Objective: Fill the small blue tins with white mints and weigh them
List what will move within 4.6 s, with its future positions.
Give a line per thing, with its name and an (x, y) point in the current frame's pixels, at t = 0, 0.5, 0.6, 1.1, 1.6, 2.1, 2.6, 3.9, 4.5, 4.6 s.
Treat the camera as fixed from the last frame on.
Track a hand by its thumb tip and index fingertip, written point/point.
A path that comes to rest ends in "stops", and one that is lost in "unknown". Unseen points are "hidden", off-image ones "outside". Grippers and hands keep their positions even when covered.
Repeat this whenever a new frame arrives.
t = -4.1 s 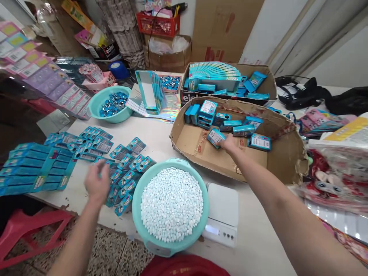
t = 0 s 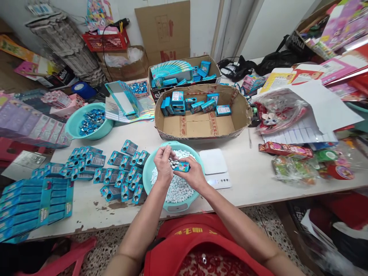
small blue tin: (181, 166) (187, 168) (194, 169) (197, 165) (181, 172) (184, 169) (187, 169) (219, 156) stops
left hand: (170, 145)/(171, 149) (167, 145)/(170, 148) (172, 146)/(172, 150) (178, 159)/(175, 164) (166, 153)/(166, 158) (172, 149)/(171, 156) (175, 146)/(176, 154) (203, 117)/(201, 111) (211, 111)/(210, 107) (209, 113)/(206, 113)
right hand: (174, 170)/(177, 162) (181, 174)/(184, 164) (187, 174)/(190, 164) (190, 169)/(194, 161) (178, 177)/(178, 168) (178, 174)/(180, 166) (181, 173)/(183, 164) (215, 156)/(218, 151) (241, 157)/(243, 151) (239, 155)/(243, 148)

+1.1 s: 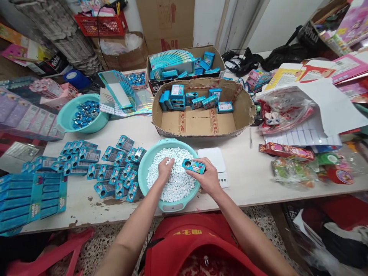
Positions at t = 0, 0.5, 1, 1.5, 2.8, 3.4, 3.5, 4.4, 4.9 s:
small blue tin: (194, 166) (177, 173) (180, 170) (183, 170) (218, 157) stops
small blue tin: (210, 102) (210, 102) (210, 102) (210, 102) (210, 102) (216, 104) (210, 109) (192, 216) (185, 175)
left hand: (175, 158)/(171, 164) (161, 153)/(161, 159) (168, 150)/(167, 156) (171, 146)/(172, 155) (203, 115)/(201, 108) (212, 109)/(211, 104) (209, 111)/(206, 110) (182, 161)/(179, 160) (167, 157)/(166, 160)
right hand: (187, 170)/(191, 162) (173, 177)/(174, 169) (174, 175)/(177, 167) (177, 175)/(179, 165) (214, 157)/(217, 152) (240, 160)/(243, 153) (239, 158)/(243, 150) (188, 221)/(191, 207) (181, 178)/(185, 171)

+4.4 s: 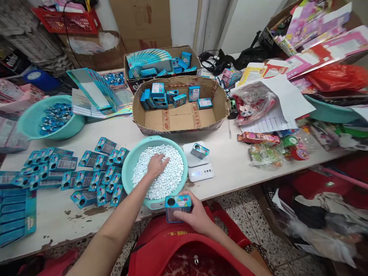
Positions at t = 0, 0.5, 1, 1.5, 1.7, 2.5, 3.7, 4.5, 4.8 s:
small blue tin: (178, 208) (171, 169) (163, 168) (165, 165) (163, 167) (172, 167) (165, 168) stops
left hand: (168, 158)/(166, 157) (150, 153)/(150, 157) (147, 146)/(147, 149) (150, 143)/(151, 151) (149, 143)/(151, 151) (156, 149)/(156, 152) (145, 145)/(147, 153) (152, 142)/(153, 152) (149, 144)/(151, 152)
right hand: (175, 212)/(178, 199) (166, 173)/(169, 166) (157, 171)/(160, 163) (159, 169)/(160, 161) (157, 170)/(158, 161) (165, 171)/(169, 162) (159, 173)/(161, 164) (161, 169)/(161, 161) (159, 171)/(161, 162)

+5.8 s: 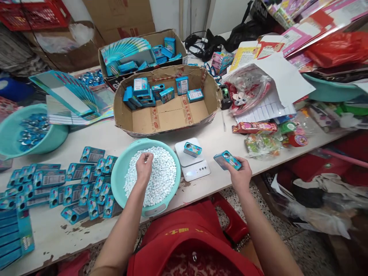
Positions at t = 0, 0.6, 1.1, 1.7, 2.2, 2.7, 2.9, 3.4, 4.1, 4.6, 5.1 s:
small blue tin: (193, 150) (193, 150) (169, 160) (168, 163) (188, 150) (191, 149) (191, 149) (191, 149) (192, 148) (95, 141) (107, 150)
small blue tin: (228, 161) (229, 159) (229, 159) (229, 159) (229, 159) (229, 159) (229, 159) (229, 159) (229, 159) (190, 150) (190, 150)
left hand: (152, 155)/(152, 156) (150, 160)/(150, 161) (142, 154)/(155, 152) (152, 156)/(154, 156) (153, 153)/(154, 152) (151, 157)/(151, 156) (150, 157)/(153, 157) (155, 156)/(157, 156) (183, 151)/(186, 150) (93, 145)/(91, 146) (109, 155)/(109, 160)
right hand: (225, 161)/(232, 159) (195, 156)/(205, 145) (169, 164)/(169, 157) (165, 165)/(166, 158) (187, 154)/(193, 146) (204, 154)/(208, 148) (215, 164)/(218, 161) (232, 172)/(234, 171) (225, 160)/(233, 158) (187, 153)/(192, 147) (218, 164)/(221, 162)

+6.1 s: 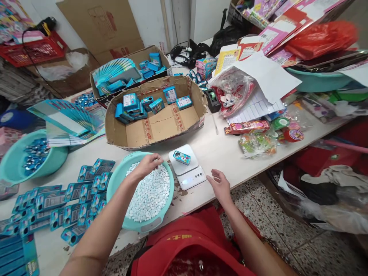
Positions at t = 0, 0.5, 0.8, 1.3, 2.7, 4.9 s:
small blue tin: (182, 158) (166, 160) (159, 165) (149, 171) (93, 166) (106, 164)
left hand: (165, 164)/(162, 165) (144, 154)/(154, 152) (144, 160)/(150, 157) (138, 167)/(139, 165) (97, 170)/(89, 164) (136, 175)/(140, 175)
right hand: (206, 174)/(210, 169) (167, 163)/(167, 157) (160, 168)/(159, 162) (152, 174)/(151, 168) (140, 128)/(145, 116) (169, 181)/(175, 167)

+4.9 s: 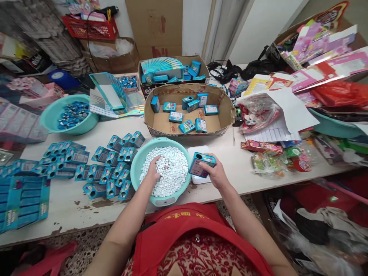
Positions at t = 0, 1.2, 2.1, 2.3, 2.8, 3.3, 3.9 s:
small blue tin: (202, 164) (169, 163) (169, 164) (170, 163) (176, 166) (185, 164) (168, 166)
left hand: (160, 156)/(163, 157) (157, 143)/(156, 147) (162, 144)/(162, 149) (166, 145)/(164, 147) (155, 142)/(158, 144) (169, 159)/(165, 163) (155, 149)/(153, 151)
right hand: (201, 164)/(205, 156) (164, 167)/(168, 161) (164, 169)/(168, 161) (166, 168)/(169, 161) (172, 170)/(176, 161) (181, 168)/(186, 161) (166, 170)/(168, 163)

